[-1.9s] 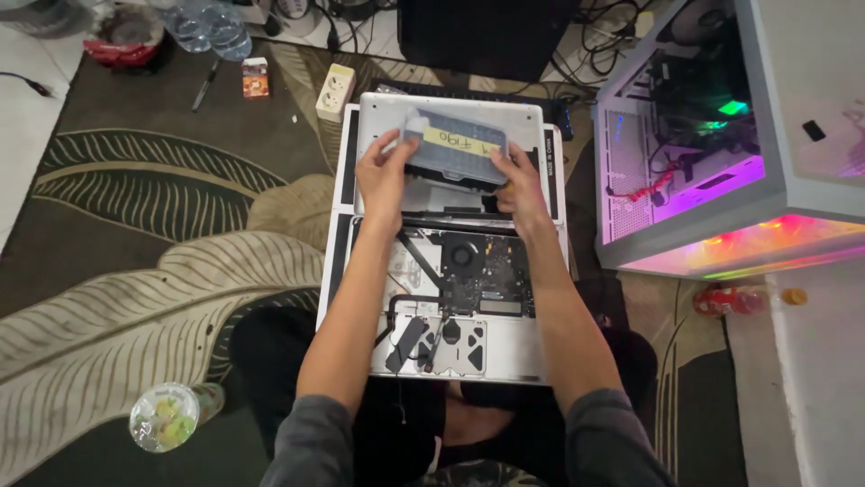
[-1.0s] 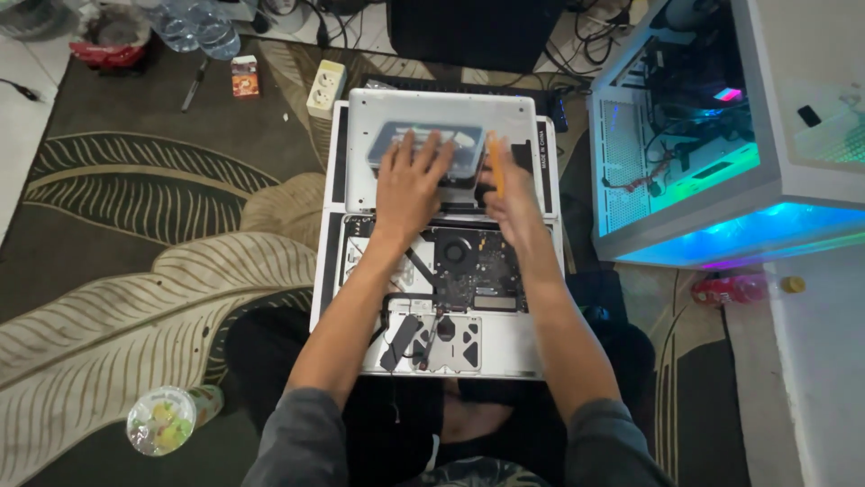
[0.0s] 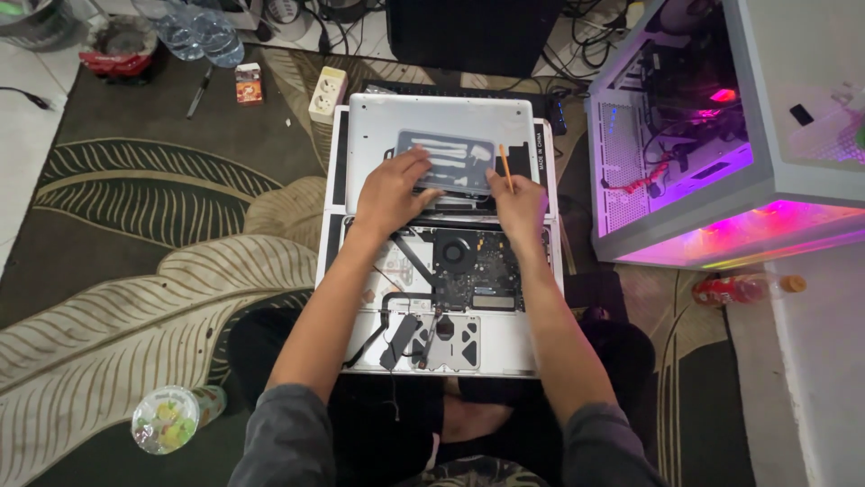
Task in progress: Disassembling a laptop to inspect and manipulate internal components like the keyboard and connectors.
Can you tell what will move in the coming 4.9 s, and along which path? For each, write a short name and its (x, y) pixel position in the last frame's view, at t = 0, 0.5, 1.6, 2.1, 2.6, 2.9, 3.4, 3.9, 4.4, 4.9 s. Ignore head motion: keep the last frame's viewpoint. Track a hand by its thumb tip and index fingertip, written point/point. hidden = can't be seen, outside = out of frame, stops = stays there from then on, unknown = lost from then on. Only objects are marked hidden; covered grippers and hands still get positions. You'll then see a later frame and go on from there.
black screwdriver kit case with clear lids: (445, 164) (442, 162) (441, 144) (442, 148) (448, 155) (448, 152) (435, 157) (451, 148) (440, 158) (446, 155)
orange-handled brush: (507, 169) (498, 167) (475, 157) (480, 148) (488, 151) (484, 134) (442, 139) (398, 156) (543, 79) (540, 130)
black and silver screwdriver: hidden hidden hidden hidden hidden hidden hidden hidden (501, 113) (520, 179)
left hand: (440, 193)/(429, 165) (433, 194)/(426, 170) (459, 154)/(417, 123) (431, 155)/(416, 125) (436, 162)/(429, 130) (452, 187)/(430, 135) (381, 143)/(386, 133) (380, 147)/(387, 138) (399, 140)/(400, 127) (455, 190)/(434, 170)
right hand: (492, 180)/(494, 191) (483, 182)/(491, 195) (455, 173)/(458, 186) (454, 160)/(462, 168) (454, 165)/(470, 174) (465, 143)/(463, 147) (441, 147)/(444, 139) (415, 173)/(408, 161) (521, 87)/(525, 87) (533, 135)/(522, 144)

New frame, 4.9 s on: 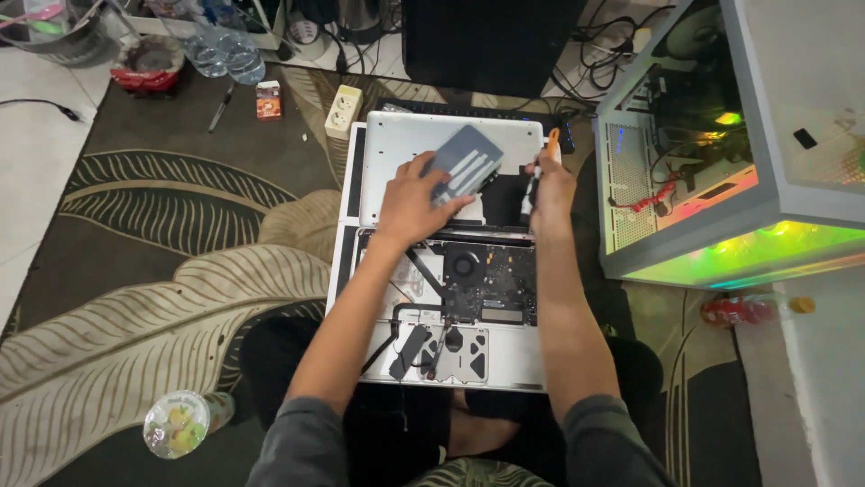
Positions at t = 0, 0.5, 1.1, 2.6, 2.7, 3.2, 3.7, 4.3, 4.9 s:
black screwdriver kit case with clear lids: (461, 166) (462, 156) (449, 144) (451, 163) (452, 164) (452, 163) (459, 157) (457, 161) (463, 156)
orange-handled brush: (551, 145) (522, 162) (475, 165) (499, 156) (489, 168) (545, 161) (579, 184) (573, 188) (567, 187)
black and silver screwdriver: (531, 192) (508, 208) (471, 226) (499, 223) (496, 235) (515, 220) (533, 208) (517, 213) (515, 217)
left hand: (468, 200)/(448, 181) (464, 199)/(442, 169) (413, 133)/(416, 140) (411, 153)/(411, 147) (397, 151)/(386, 152) (407, 161)/(387, 142) (445, 173)/(443, 167) (417, 157)/(428, 145) (451, 179)/(457, 174)
right hand: (545, 150)/(535, 158) (508, 168)/(504, 184) (454, 180)/(464, 187) (485, 170)/(495, 184) (477, 184)/(489, 194) (528, 162)/(521, 178) (565, 162)/(555, 187) (546, 176)/(551, 197) (542, 179)/(542, 198)

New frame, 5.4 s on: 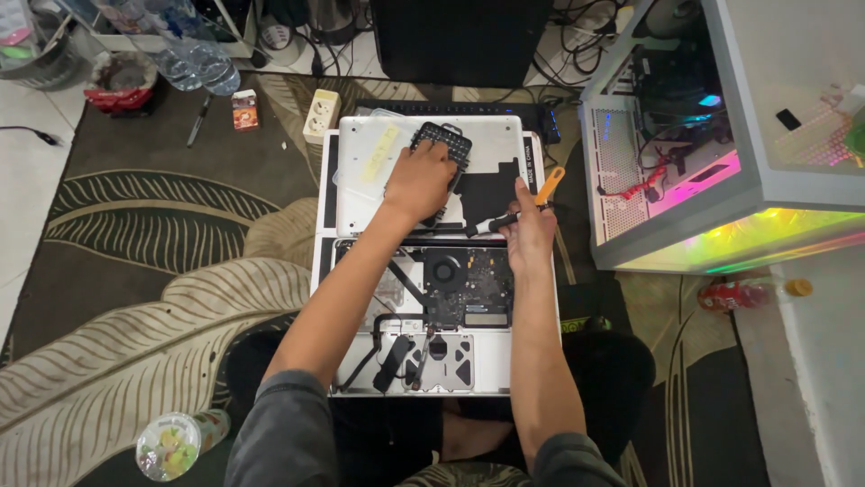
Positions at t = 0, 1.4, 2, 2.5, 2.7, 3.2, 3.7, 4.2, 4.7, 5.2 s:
orange-handled brush: (549, 187) (550, 186) (549, 184) (549, 183) (550, 183) (551, 185) (608, 178) (594, 212) (462, 281) (455, 315)
black and silver screwdriver: (496, 223) (498, 221) (498, 219) (499, 219) (500, 219) (497, 217) (540, 206) (533, 247) (468, 310) hidden
left hand: (444, 178)/(448, 178) (442, 164)/(447, 159) (449, 162)/(446, 160) (448, 163)/(447, 155) (450, 164)/(446, 151) (447, 162)/(448, 146) (480, 191)/(490, 199) (466, 259)/(483, 270) (432, 311)/(438, 319) (404, 319)/(417, 333)
right hand: (520, 178)/(526, 199) (520, 175)/(522, 197) (521, 171)/(527, 194) (522, 173)/(530, 195) (521, 173)/(527, 195) (524, 173)/(524, 196) (603, 172)/(577, 200) (593, 203)/(570, 240) (496, 261)/(454, 313) (439, 321)/(443, 349)

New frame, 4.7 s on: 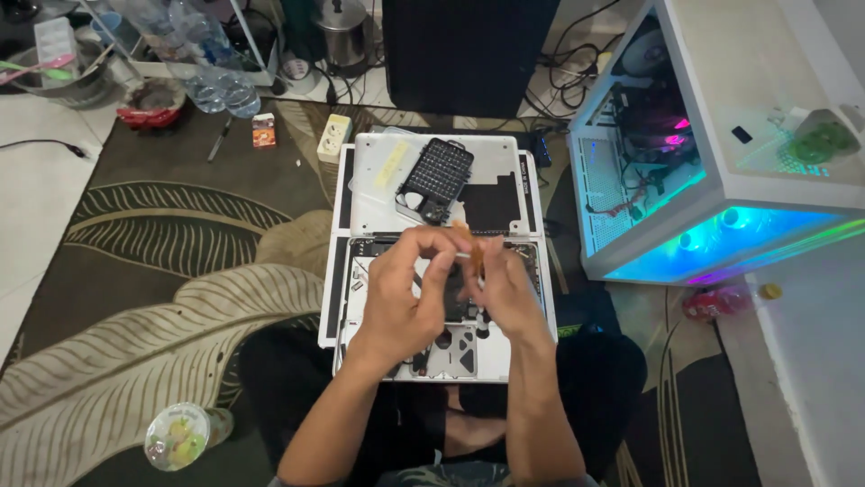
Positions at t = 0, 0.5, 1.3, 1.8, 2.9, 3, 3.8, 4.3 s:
orange-handled brush: (470, 249) (463, 280) (477, 286) (486, 291) (532, 286) (541, 291) (535, 312) (518, 301)
black and silver screwdriver: (476, 275) hidden hidden hidden (484, 295) (484, 298) (479, 283) (471, 276)
left hand: (454, 248)/(457, 258) (425, 268)/(436, 280) (449, 267)/(458, 277) (456, 272)/(465, 285) (481, 278)/(491, 253) (482, 281)/(494, 259) (486, 280)/(486, 242) (433, 243)/(412, 209)
right hand: (501, 228)/(462, 281) (450, 284)/(452, 312) (457, 286)/(454, 300) (466, 291)/(463, 307) (492, 279)/(467, 268) (504, 287)/(479, 276) (495, 290)/(462, 305) (485, 289)/(476, 280)

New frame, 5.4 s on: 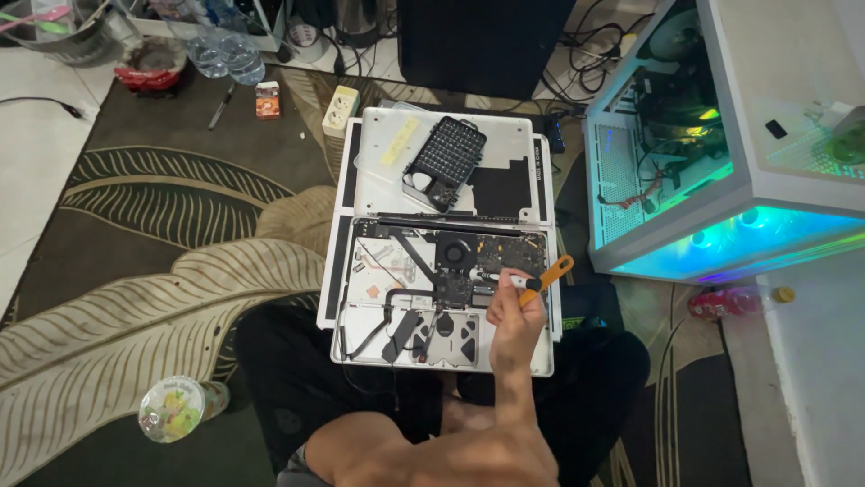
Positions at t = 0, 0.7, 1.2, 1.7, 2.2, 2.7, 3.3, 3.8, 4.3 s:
orange-handled brush: (546, 279) (542, 277) (543, 269) (513, 239) (520, 244) (516, 258) (499, 274) (513, 271) (512, 267)
black and silver screwdriver: (514, 281) (512, 280) (512, 274) (445, 240) (408, 213) (423, 220) (427, 235) (428, 246) (429, 234)
right hand: (506, 276)/(501, 272) (502, 275)/(496, 271) (502, 274)/(499, 272) (495, 248)/(488, 253) (516, 236)/(490, 252) (490, 258)/(493, 255) (482, 280)/(485, 274) (492, 271)/(487, 269) (499, 266)/(488, 273)

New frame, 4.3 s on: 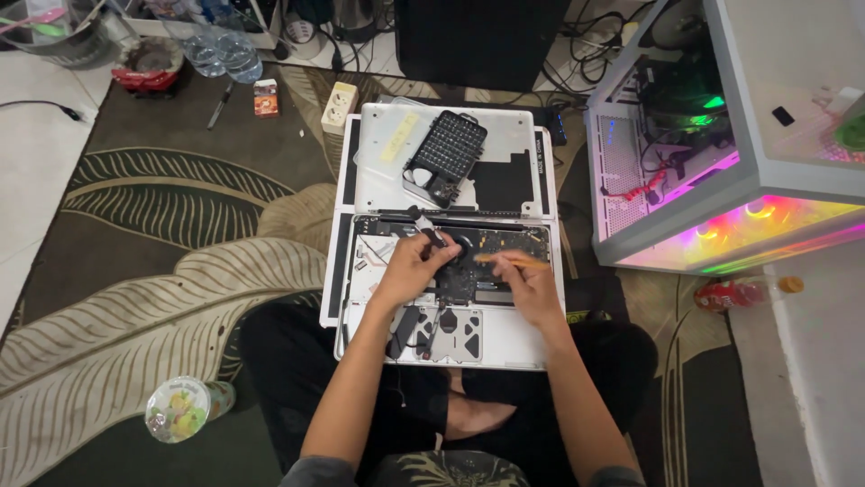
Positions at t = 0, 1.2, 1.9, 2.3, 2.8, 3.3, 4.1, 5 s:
right hand: (500, 260)/(489, 267) (495, 262)/(483, 270) (485, 272)/(479, 281) (492, 268)/(483, 275) stops

